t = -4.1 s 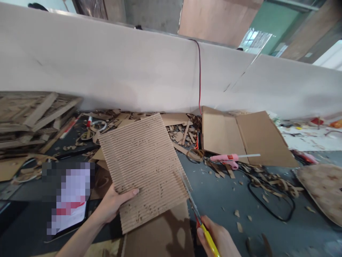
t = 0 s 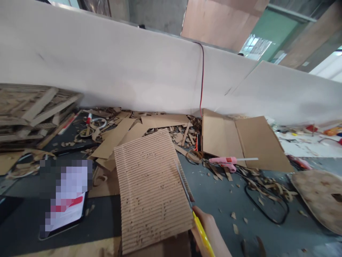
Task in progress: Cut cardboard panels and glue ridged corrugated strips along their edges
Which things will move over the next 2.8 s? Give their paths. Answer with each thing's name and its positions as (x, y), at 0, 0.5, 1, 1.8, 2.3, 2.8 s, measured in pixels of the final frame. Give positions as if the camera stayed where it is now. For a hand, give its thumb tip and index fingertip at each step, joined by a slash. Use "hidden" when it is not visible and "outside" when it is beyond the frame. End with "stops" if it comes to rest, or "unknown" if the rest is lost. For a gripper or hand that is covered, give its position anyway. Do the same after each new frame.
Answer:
scissors with red and yellow handles: (192, 208) (192, 210) (198, 207) (195, 207) (195, 209) (199, 210)
right hand: (182, 216)/(185, 224) (183, 219)/(183, 222) (187, 210)/(183, 219) (187, 213)/(188, 221) (184, 213)/(188, 223) (185, 216)/(184, 220)

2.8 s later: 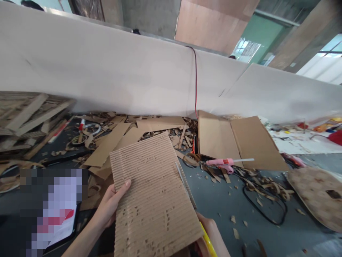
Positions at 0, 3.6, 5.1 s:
ridged corrugated cardboard sheet: (153, 197) (158, 206) (156, 206)
scissors with red and yellow handles: (198, 218) hidden (191, 203)
left hand: (135, 182)/(136, 184) (141, 193)/(143, 192) (136, 186)/(140, 184)

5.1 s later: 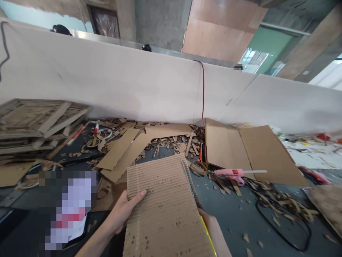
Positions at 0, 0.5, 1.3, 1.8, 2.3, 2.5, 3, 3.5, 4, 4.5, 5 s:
ridged corrugated cardboard sheet: (163, 213) (165, 216) (165, 217) (160, 211) (150, 153) (155, 138) stops
scissors with red and yellow handles: (199, 213) (201, 211) (199, 206) (220, 213) (240, 215) stops
narrow corrugated cardboard strip: hidden hidden hidden (204, 209) (204, 209) (204, 209) (214, 190) (282, 173) (161, 168) (158, 179) (153, 173)
smooth rectangular cardboard panel: hidden hidden hidden hidden (163, 240) (163, 240) (165, 237) (167, 229) stops
left hand: (145, 190)/(148, 188) (149, 193)/(151, 191) (149, 194)/(150, 191) (144, 183)/(143, 183) (136, 154)/(138, 151) (155, 155)/(156, 154) outside/(174, 212) outside/(174, 205) (172, 170)/(171, 172) (157, 169)/(156, 170) (165, 182)/(164, 181)
right hand: (186, 213)/(187, 220) (193, 209)/(190, 214) (187, 213)/(184, 206) (216, 217)/(222, 226) (243, 223)/(246, 223) (238, 222)/(242, 215) (229, 218)/(223, 216) (267, 209)/(264, 202) (177, 186)/(170, 178) (170, 187)/(168, 183) (168, 190)/(164, 185)

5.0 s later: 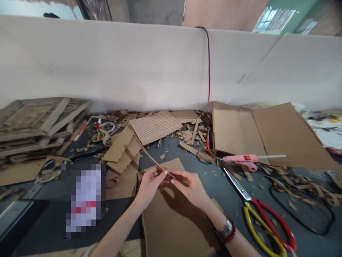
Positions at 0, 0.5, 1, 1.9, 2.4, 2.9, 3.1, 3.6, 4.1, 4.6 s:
narrow corrugated cardboard strip: (157, 163) (158, 163) (159, 163) (160, 161) (192, 168) (182, 175) (179, 170) (159, 157) stops
left hand: (169, 172)/(168, 170) (167, 170)/(167, 169) (168, 170)/(168, 170) (167, 172)/(169, 168) (168, 180)/(171, 173) (186, 197)/(193, 204) (186, 197)/(188, 198) (171, 175)/(171, 179) stops
right hand: (172, 180)/(168, 174) (174, 179)/(170, 179) (174, 181)/(169, 180) (174, 180)/(169, 184) (194, 167)/(187, 170) (181, 178)/(176, 172) (181, 178)/(175, 165) (175, 184)/(172, 184) (174, 184)/(171, 184) (175, 184)/(170, 186)

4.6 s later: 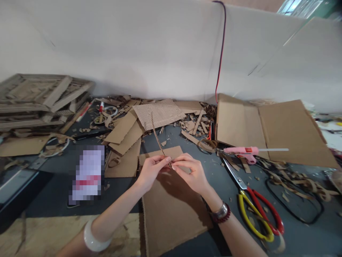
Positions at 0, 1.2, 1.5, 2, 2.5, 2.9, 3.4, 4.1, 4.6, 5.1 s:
narrow corrugated cardboard strip: (159, 143) (159, 144) (158, 143) (161, 144) (174, 146) (172, 146) stops
left hand: (171, 158)/(172, 162) (172, 159)/(170, 162) (172, 159)/(170, 162) (172, 160)/(172, 163) (175, 165)/(175, 172) (172, 166)/(173, 171) (169, 169)/(169, 176) (168, 169)/(166, 178) stops
right hand: (174, 167)/(170, 168) (175, 168)/(169, 169) (175, 169)/(170, 170) (174, 171)/(169, 173) (180, 167)/(177, 173) (178, 168)/(174, 172) (176, 170)/(172, 175) (175, 170)/(171, 174) (176, 172)/(172, 177) (175, 172)/(172, 178)

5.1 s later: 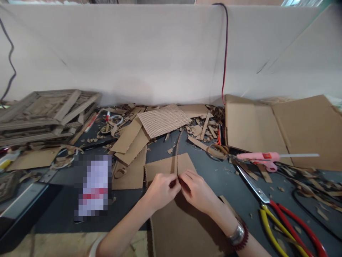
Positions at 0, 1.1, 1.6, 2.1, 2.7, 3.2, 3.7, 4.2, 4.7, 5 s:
left hand: (176, 181)/(174, 191) (177, 180)/(176, 188) (176, 182)/(176, 189) (178, 178)/(176, 188) (179, 177)/(179, 182) (179, 177)/(180, 184) (178, 178)/(179, 184) (178, 178)/(179, 186) (178, 178)/(178, 188) (178, 178)/(177, 188)

